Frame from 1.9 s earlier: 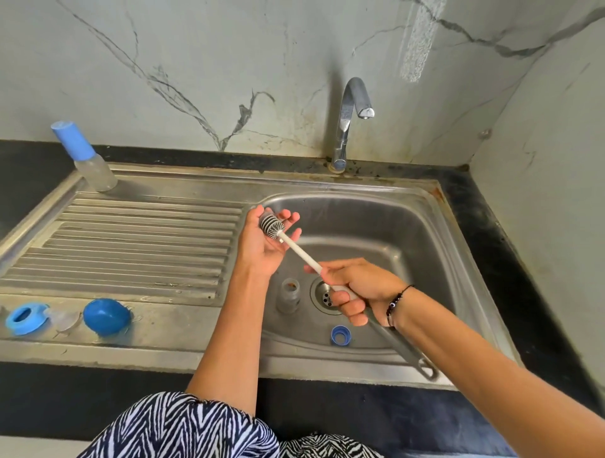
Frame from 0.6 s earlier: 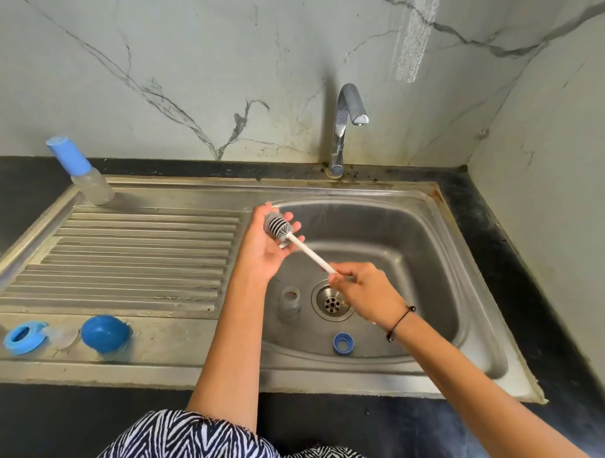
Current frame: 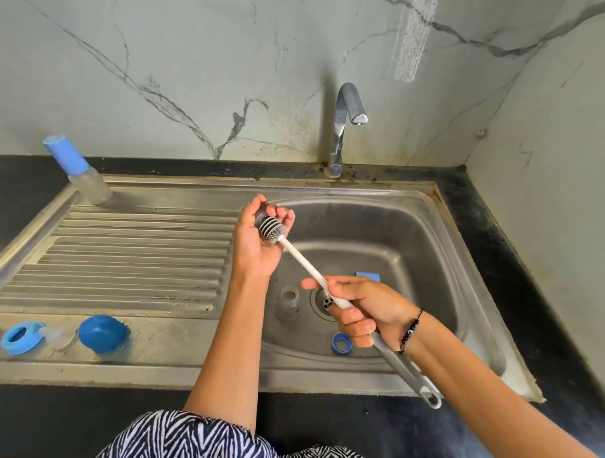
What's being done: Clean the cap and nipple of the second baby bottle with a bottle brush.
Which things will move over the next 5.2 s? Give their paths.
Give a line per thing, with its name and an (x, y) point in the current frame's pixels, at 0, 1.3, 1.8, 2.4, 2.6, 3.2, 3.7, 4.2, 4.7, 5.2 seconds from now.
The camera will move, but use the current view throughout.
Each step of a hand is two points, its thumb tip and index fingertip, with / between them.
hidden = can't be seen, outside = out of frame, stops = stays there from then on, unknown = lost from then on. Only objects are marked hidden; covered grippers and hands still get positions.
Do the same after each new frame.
white and grey bottle brush: (342, 303) (364, 288) (345, 291) (348, 296) (355, 299) (365, 288) (351, 296) (355, 299) (353, 304) (360, 306)
clear silicone bottle nipple: (263, 217) (266, 233) (266, 224) (271, 232) (277, 230) (274, 238) (276, 225) (274, 240) (275, 238) (280, 243)
left hand: (264, 197)/(268, 201) (280, 220)/(280, 229) (277, 208)/(278, 210) (281, 222)/(283, 221) (275, 215)/(283, 215) (279, 232)/(279, 234) (274, 218)/(288, 221) (275, 231)/(280, 233) (272, 225)/(282, 225) (283, 241)/(295, 237)
right hand: (326, 286)/(302, 286) (333, 278)/(327, 251) (330, 280)/(315, 278) (333, 284)/(319, 284) (338, 284)/(321, 286) (335, 287)/(333, 264) (333, 280)/(317, 284) (336, 282)/(327, 277) (337, 288)/(318, 295) (344, 291)/(325, 302)

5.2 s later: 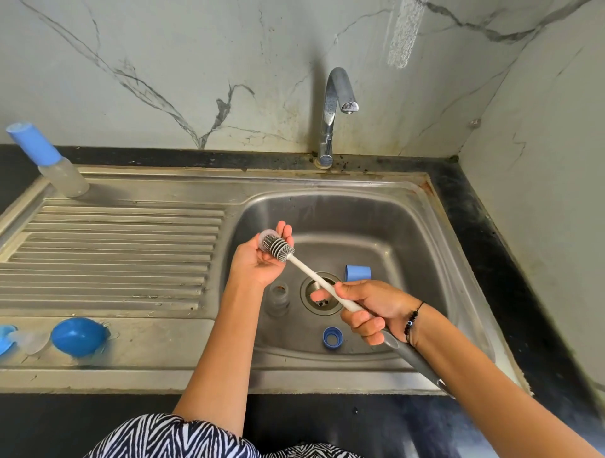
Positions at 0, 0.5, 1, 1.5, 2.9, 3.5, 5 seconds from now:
white and grey bottle brush: (350, 304) (356, 301) (354, 288) (348, 293) (379, 301) (391, 312) (391, 316)
clear silicone bottle nipple: (268, 238) (268, 235) (273, 225) (269, 224) (314, 274) hidden hidden
light blue bottle cap: (357, 274) (357, 274) (357, 274) (357, 274) (357, 274) (357, 274) (331, 249)
left hand: (271, 236)/(283, 231) (260, 227)/(274, 228) (267, 210)/(283, 220) (271, 216)/(283, 219) (308, 265)/(307, 261) (311, 316)/(314, 299) (326, 249)/(329, 257)
right hand: (334, 288)/(314, 300) (329, 276)/(332, 267) (333, 272)/(328, 286) (331, 276)/(321, 290) (360, 285)/(352, 293) (367, 293)/(369, 301) (376, 299)/(371, 306)

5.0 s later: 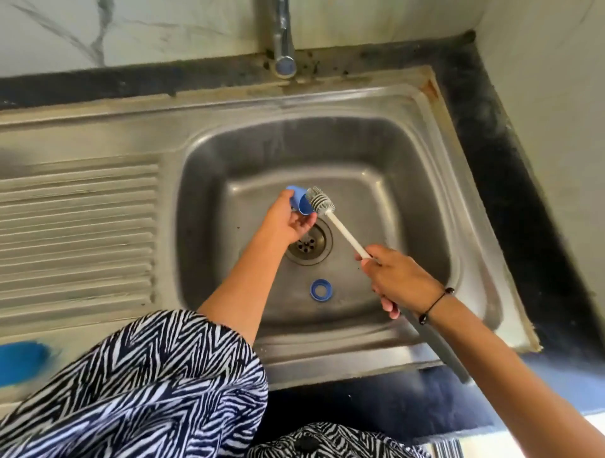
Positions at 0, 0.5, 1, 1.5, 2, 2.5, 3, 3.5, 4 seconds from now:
white and grey bottle brush: (380, 274) (356, 256) (322, 279) (321, 278) (336, 265) (306, 279) (302, 276) (331, 264) (341, 266)
light blue bottle cap: (300, 199) (264, 194) (226, 190) (205, 202) (209, 198) (181, 220) (147, 211) (201, 200) (200, 213)
left hand: (297, 189)/(302, 198) (266, 165)/(274, 178) (241, 172)/(239, 166) (225, 163)/(219, 173) (194, 149)/(224, 160) (196, 155)/(197, 170) (162, 150)/(188, 153) (195, 168)/(221, 165) (190, 165)/(211, 173)
right hand: (361, 255)/(356, 262) (338, 238)/(325, 204) (295, 257)/(273, 263) (292, 259)/(296, 250) (307, 255)/(298, 210) (278, 265)/(278, 257) (276, 260)/(255, 263) (304, 247)/(304, 243) (298, 247)/(304, 239)

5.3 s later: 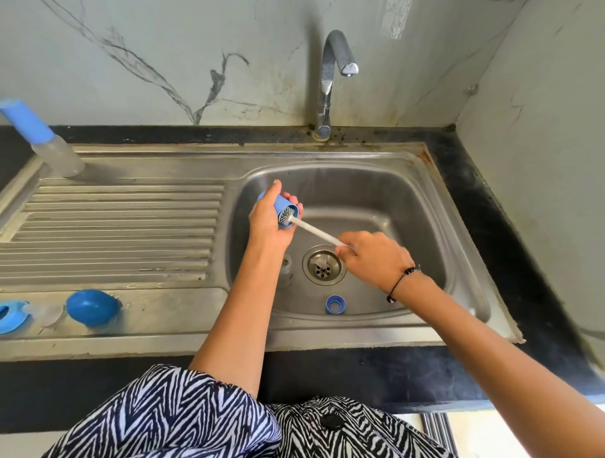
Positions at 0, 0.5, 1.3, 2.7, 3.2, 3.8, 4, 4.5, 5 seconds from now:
white and grey bottle brush: (364, 257) (362, 253) (365, 249) (388, 248) (369, 240) (351, 229) (346, 225) (357, 243) (358, 260)
light blue bottle cap: (282, 208) (276, 202) (280, 193) (269, 198) (266, 184) (284, 183) (280, 181) (269, 194) (271, 205)
left hand: (281, 182)/(282, 191) (277, 176)/(276, 186) (278, 169)/(280, 174) (257, 180)/(266, 187) (267, 178)/(273, 186) (282, 161)/(298, 167) (274, 160)/(292, 160) (267, 172)/(282, 175) (269, 184)/(290, 191)
right hand: (337, 243)/(335, 249) (333, 236)/(337, 244) (345, 235)/(345, 234) (364, 235)/(362, 237) (354, 226)/(352, 222) (342, 225)/(340, 213) (337, 221)/(335, 209) (347, 239)/(345, 234) (344, 251)/(341, 238)

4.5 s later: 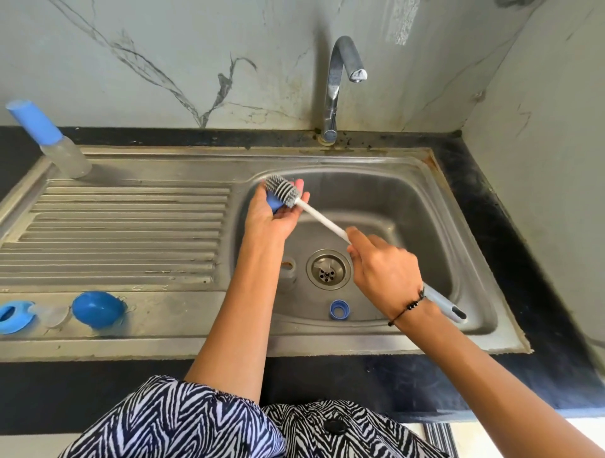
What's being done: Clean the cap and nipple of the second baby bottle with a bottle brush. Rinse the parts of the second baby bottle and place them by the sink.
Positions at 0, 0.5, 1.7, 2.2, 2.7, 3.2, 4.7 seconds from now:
white and grey bottle brush: (364, 249) (363, 266) (437, 263) (468, 243) (467, 245) (467, 241) (483, 224)
light blue bottle cap: (275, 198) (277, 209) (338, 225) (343, 251) (346, 279) stops
left hand: (274, 176)/(288, 179) (276, 188)/(296, 195) (338, 244)/(348, 215) (349, 244)/(336, 232) (356, 277)/(340, 269) (351, 282)/(339, 269) (294, 272)/(281, 255)
right hand: (354, 245)/(352, 240) (351, 257)/(347, 243) (440, 260)/(435, 266) (471, 247)/(470, 221) (473, 244)/(469, 221) (472, 239)/(467, 216) (328, 218)/(325, 208)

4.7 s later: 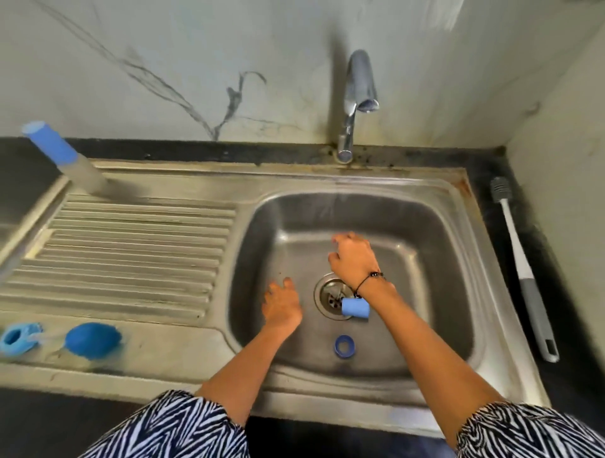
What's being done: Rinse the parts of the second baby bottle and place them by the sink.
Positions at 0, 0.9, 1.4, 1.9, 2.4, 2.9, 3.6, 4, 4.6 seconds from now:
small clear baby bottle: hidden (338, 217) (344, 218) (356, 220) (358, 215) (343, 201) (364, 210) (357, 201) (354, 201)
chrome faucet lever: (345, 150) (343, 139) (342, 141) (331, 146) (327, 151) stops
left hand: (297, 303)/(286, 282) (347, 216)/(331, 207) (353, 215)/(341, 207) (365, 215)/(354, 206) (352, 197)/(347, 203) (349, 194)/(349, 194) (350, 193)/(357, 187) (355, 189)/(358, 192) (344, 191)/(355, 184)
right hand: (335, 251)/(334, 237) (347, 133)/(348, 129) (348, 132)/(347, 146) (330, 144)/(334, 148) (331, 144)/(322, 139) (331, 223)/(337, 194) (346, 215)/(356, 191) (345, 215)/(358, 186) (343, 218)/(354, 186)

